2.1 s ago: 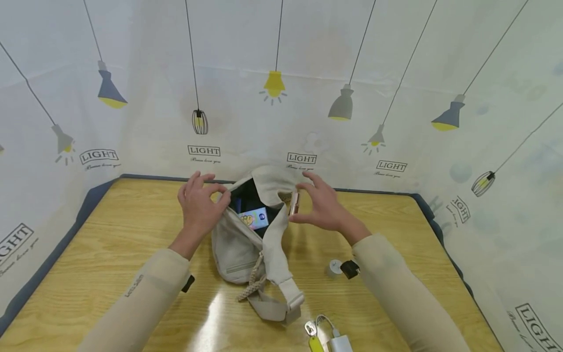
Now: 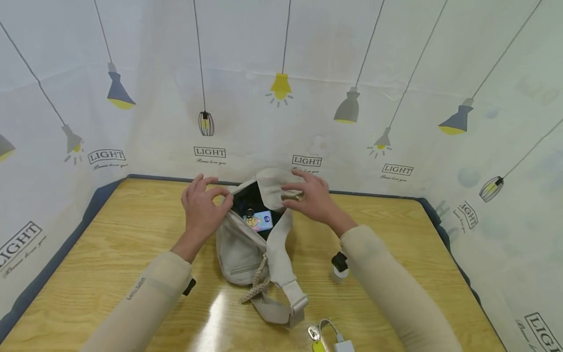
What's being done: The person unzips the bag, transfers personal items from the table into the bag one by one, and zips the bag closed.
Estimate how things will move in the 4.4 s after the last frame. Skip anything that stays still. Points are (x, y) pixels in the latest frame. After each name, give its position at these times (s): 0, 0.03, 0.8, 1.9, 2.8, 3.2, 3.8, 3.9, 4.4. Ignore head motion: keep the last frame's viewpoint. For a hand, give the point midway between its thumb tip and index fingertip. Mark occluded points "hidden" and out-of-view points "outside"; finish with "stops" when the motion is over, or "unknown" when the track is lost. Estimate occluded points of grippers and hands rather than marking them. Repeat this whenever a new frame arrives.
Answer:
small jar with white lid: (340, 272) (340, 272) (340, 272) (337, 267) (331, 242) (325, 224) (291, 201) (283, 201) (259, 208)
right hand: (284, 195) (286, 195) (336, 239) (333, 265) (327, 240) (321, 223) (290, 202) (281, 202) (260, 206)

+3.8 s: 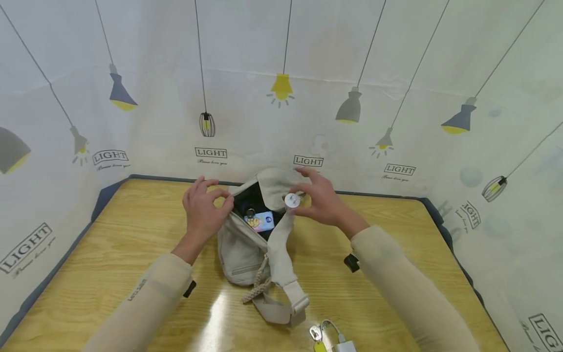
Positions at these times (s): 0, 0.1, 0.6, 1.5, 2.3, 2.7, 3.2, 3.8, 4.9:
small jar with white lid: (292, 201) (284, 201) (261, 208) hidden (262, 208) stops
key with yellow tag: (318, 342) (318, 342) (318, 342) (318, 342) (318, 342) (318, 342) (318, 342) (318, 342) (304, 282)
left hand: (234, 197) (234, 197) (234, 198) (235, 198) (231, 186) (232, 190) (233, 194) stops
right hand: (291, 203) (282, 203) (261, 207) (261, 208) (309, 213) (321, 239) (320, 274) (306, 293) (305, 271)

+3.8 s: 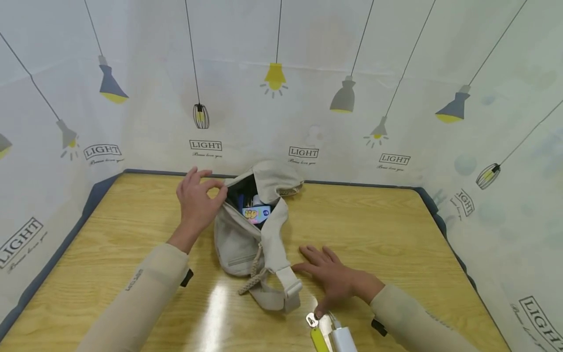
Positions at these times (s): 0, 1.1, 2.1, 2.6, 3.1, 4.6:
key with yellow tag: (316, 332) (301, 274) (308, 238) (300, 200) (262, 186) (243, 202)
right hand: (303, 284) (302, 262) (312, 230) (304, 194) (268, 181) (294, 191)

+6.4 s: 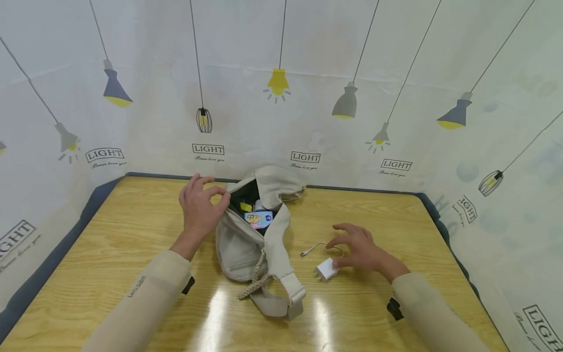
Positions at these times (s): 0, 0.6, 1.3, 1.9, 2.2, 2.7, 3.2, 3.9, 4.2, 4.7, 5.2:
light grey shoulder bag: (254, 236) (254, 236) (254, 236) (254, 236) (255, 236) (255, 237) (255, 238) (256, 234) (261, 236) (272, 243) (275, 247)
white charger with short cable: (327, 269) (325, 255) (302, 180) (255, 196) (255, 204) (248, 216) (247, 216) hidden hidden hidden hidden
right hand: (330, 253) (328, 251) (306, 183) (265, 195) (264, 206) (270, 207) unknown

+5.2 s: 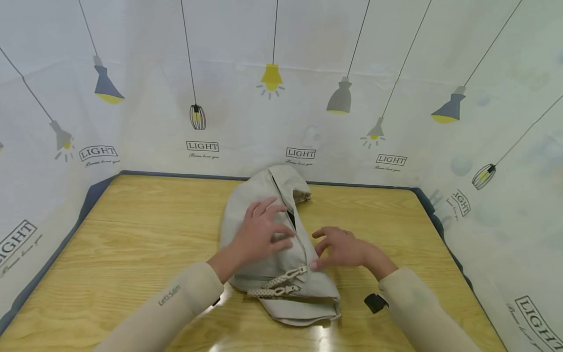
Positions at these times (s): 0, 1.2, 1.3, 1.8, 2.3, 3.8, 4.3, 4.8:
left hand: (290, 235) (301, 254) (300, 250) (297, 240) (289, 226) (276, 206) (275, 201) (269, 183)
right hand: (313, 258) (319, 260) (319, 259) (309, 244) (310, 244) (289, 215) (291, 218) (293, 222)

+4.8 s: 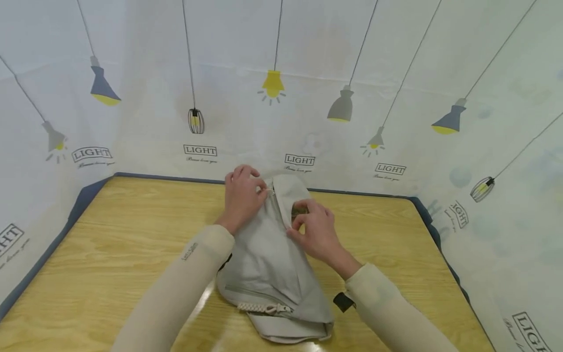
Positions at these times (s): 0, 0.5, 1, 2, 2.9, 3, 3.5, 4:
light grey shoulder bag: (268, 258) (270, 260) (270, 261) (269, 262) (271, 261) (270, 262) (265, 246) (259, 242)
left hand: (268, 189) (262, 178) (268, 189) (270, 194) (267, 246) (267, 244) (263, 236) (255, 233)
right hand: (291, 230) (292, 234) (288, 224) (303, 223) (342, 221) stops

